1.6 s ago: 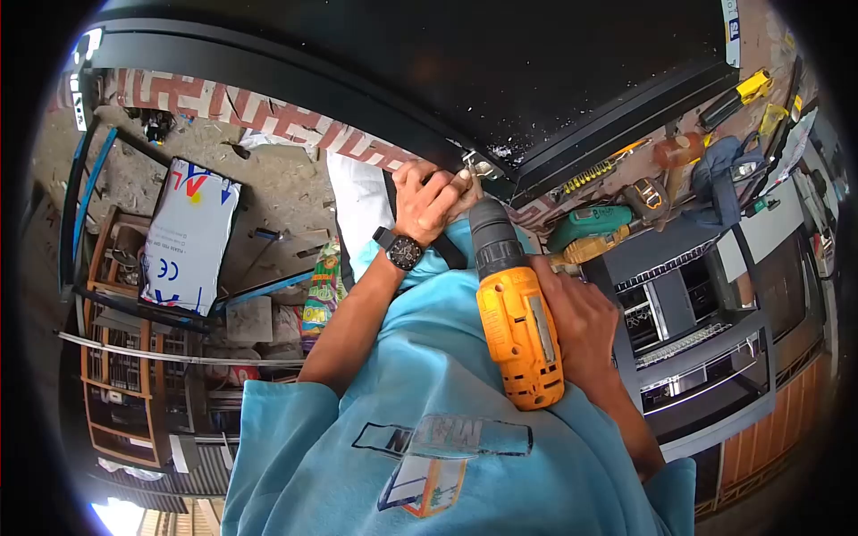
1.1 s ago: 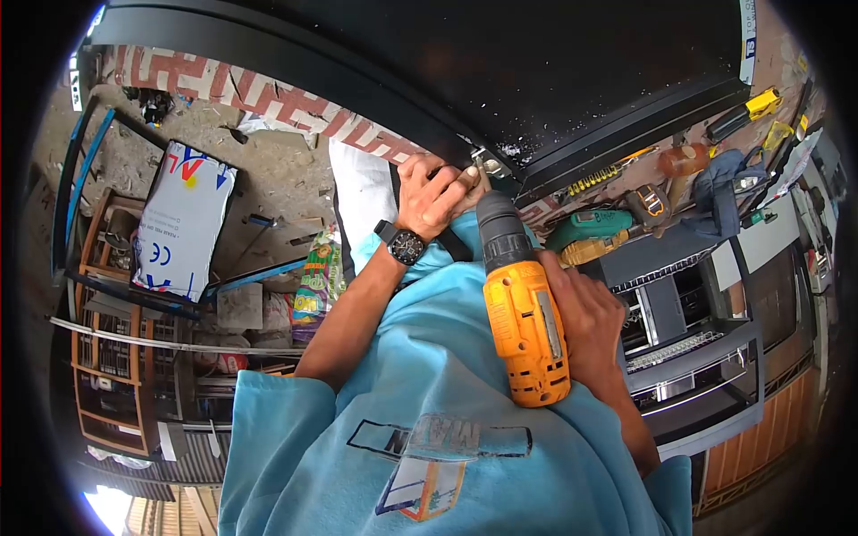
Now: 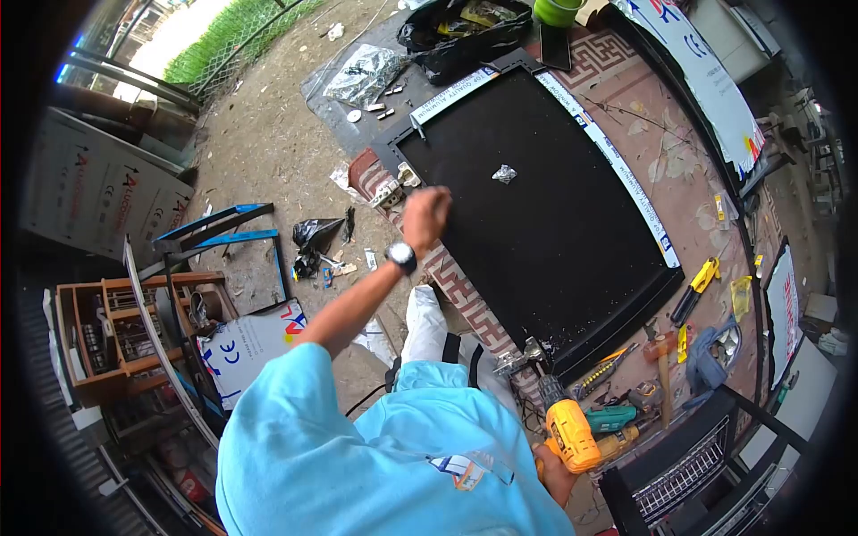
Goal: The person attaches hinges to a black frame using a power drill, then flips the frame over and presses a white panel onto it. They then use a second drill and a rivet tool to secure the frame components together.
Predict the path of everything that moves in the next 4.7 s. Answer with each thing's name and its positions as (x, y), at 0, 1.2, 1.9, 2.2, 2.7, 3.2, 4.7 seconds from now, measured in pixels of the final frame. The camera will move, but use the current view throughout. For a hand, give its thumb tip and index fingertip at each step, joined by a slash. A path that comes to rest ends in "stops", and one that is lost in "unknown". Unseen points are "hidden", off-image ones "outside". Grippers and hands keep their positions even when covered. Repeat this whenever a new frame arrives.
orange cordless drill: (568, 429) (499, 450) (547, 462) (539, 438) (553, 426) (547, 438) (553, 396)
left hand: (447, 199)/(446, 194) (429, 124)/(432, 112) (535, 372)/(541, 377) (538, 361)/(545, 366) (537, 359)/(545, 360) (589, 424)/(590, 401) (571, 417)/(579, 400)
right hand: (538, 449)/(547, 435) (477, 451)/(496, 444) (538, 460)/(559, 440) (539, 442)/(566, 415) (544, 432)/(570, 403) (543, 426)/(565, 393) (565, 405)/(569, 377)

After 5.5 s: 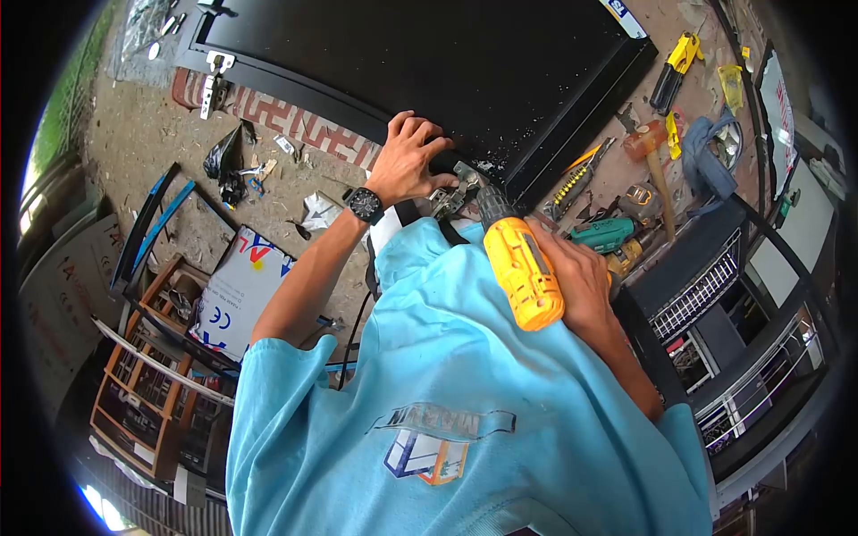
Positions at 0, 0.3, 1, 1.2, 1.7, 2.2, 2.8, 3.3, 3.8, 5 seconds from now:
orange cordless drill: (519, 268) (507, 254) (505, 245) (582, 236) (628, 234) (622, 251) stops
small clear packet of screws: outside outside outside outside outside outside outside (357, 142) (320, 135) (362, 101)
left hand: (455, 178)/(450, 145) (459, 178)/(449, 144) (457, 178)/(454, 145) (455, 169)/(460, 142) (330, 196)/(312, 168) (291, 219)/(288, 209) (166, 60)/(168, 47) (206, 11)/outside (199, 24)/(204, 1) (209, 117)/(203, 100)
right hand: (537, 274)/(536, 219) (511, 258)/(515, 211) (522, 268)/(532, 206) (576, 278)/(624, 235) (610, 251)/(656, 245) (432, 85)/(439, 57) (315, 10)/outside (360, 130)/(361, 120) (315, 139)/(327, 119) (351, 92)/(369, 80)

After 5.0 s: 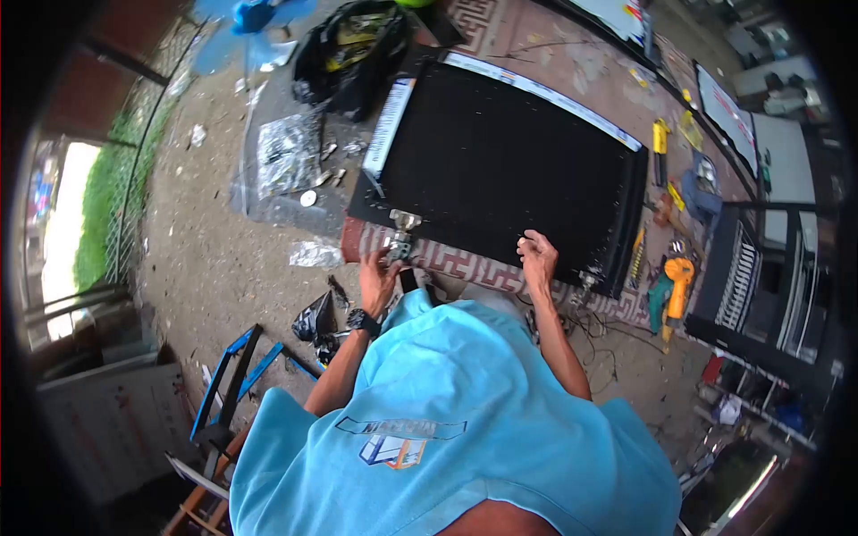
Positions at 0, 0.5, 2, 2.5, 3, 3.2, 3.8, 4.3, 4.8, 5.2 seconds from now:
black framed door panel with hinges: (503, 167) (503, 167) (555, 144) (598, 158) (611, 195) (614, 196) (628, 177) (649, 167) (630, 198) (651, 164)
left hand: (399, 264)/(386, 251) (414, 275)/(384, 260) (674, 288)/(659, 278) (692, 328)/(680, 305) (696, 360)/(666, 312) (680, 382)/(658, 320) (641, 316)/(653, 310) (654, 325)/(659, 319) (627, 306)/(640, 299) (595, 338)/(576, 352)
right hand: (520, 240)/(524, 231) (635, 256)/(640, 250) (682, 186)/(669, 186) (734, 183)/(717, 181) (732, 212)/(720, 197) (731, 212)/(720, 199) (769, 217)/(760, 196) (777, 193)/(801, 175) (750, 230)/(747, 215) (818, 206)/(830, 202)

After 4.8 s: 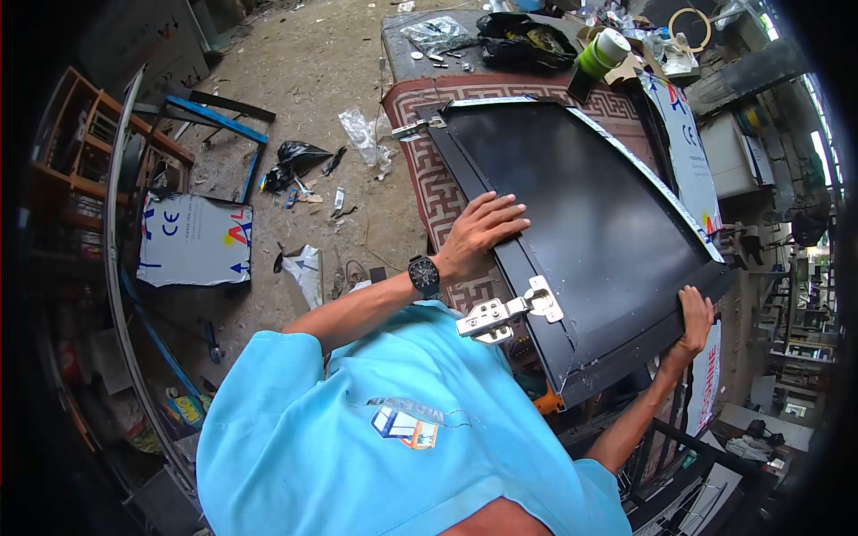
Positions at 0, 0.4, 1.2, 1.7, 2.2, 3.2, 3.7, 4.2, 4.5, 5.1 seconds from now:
black framed door panel with hinges: (583, 228) (580, 103) (100, 176) (179, 177) (172, 205) (178, 233) (176, 232) (175, 239) (175, 239) hidden
left hand: (510, 246)/(529, 224) (479, 118)/(462, 93) (132, 202)/(129, 210) (182, 230)/(179, 236) (253, 294)/(258, 304) (284, 226)/(292, 229) (293, 212)/(296, 221) (243, 202)/(253, 205) (266, 203)/(277, 200) (370, 207)/(380, 203)
right hand: (681, 309)/(685, 289) (762, 173)/(770, 147) (125, 43)/(115, 48) (168, 138)/(169, 143) (162, 194)/(162, 198) (162, 220)/(158, 226) (144, 228)/(141, 231) (226, 192)/(223, 196) (195, 212)/(197, 212) (272, 305)/(282, 320)

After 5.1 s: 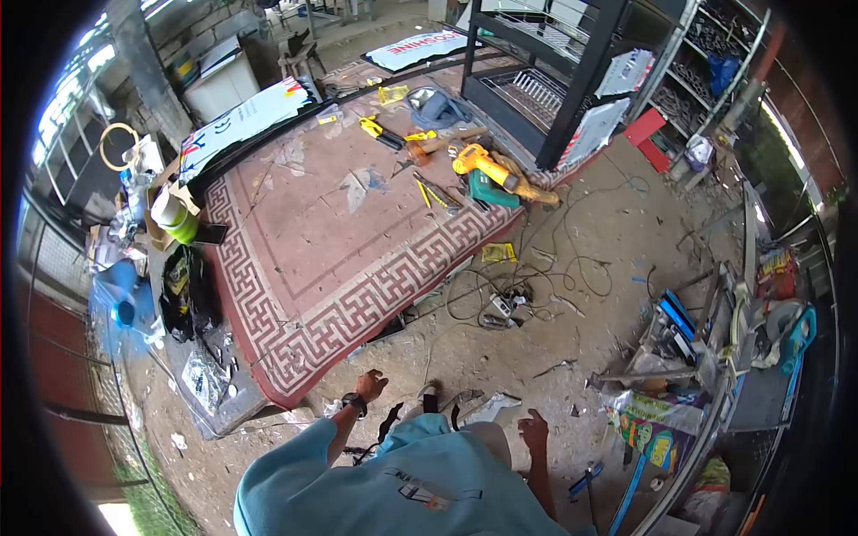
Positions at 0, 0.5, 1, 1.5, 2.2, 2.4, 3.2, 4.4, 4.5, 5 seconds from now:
left hand: (389, 381)/(381, 376) (415, 359)/(412, 369) (412, 274)/(409, 279) (371, 160)/(358, 158) stops
right hand: (519, 424)/(526, 410) (537, 403)/(539, 403) (496, 298)/(492, 298) (410, 132)/(402, 134) (396, 74)/(398, 77) (396, 71)/(397, 75) (384, 71)/(384, 67) (398, 73)/(399, 73) (404, 72)/(405, 72) (416, 68)/(422, 69)

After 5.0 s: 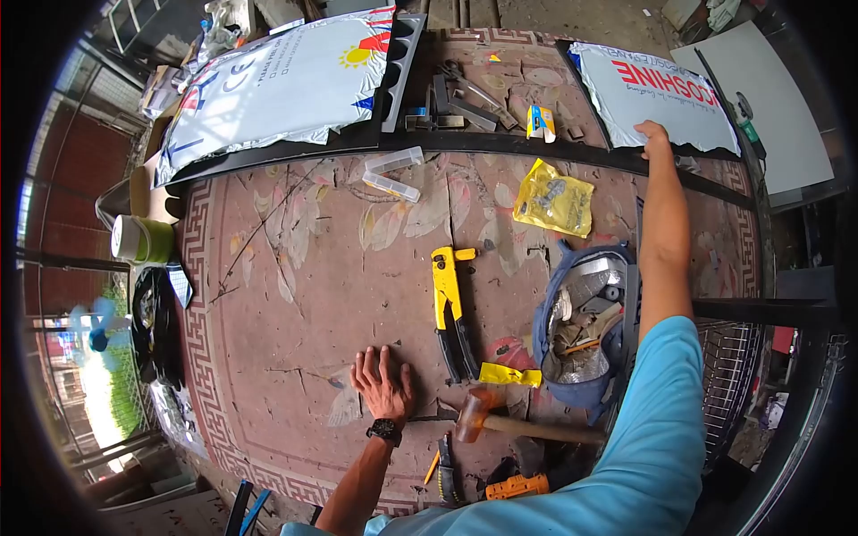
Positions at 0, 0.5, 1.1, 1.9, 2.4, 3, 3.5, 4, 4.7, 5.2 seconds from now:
framed panel with white COSHINE film and taped edges: (654, 99) (655, 94) (657, 85) (570, 236) (270, 480) (224, 500) (199, 491) (232, 496) (254, 480) (272, 458)
right hand: (634, 127)/(642, 133) (652, 122)/(657, 131) (669, 105)/(668, 101) unknown

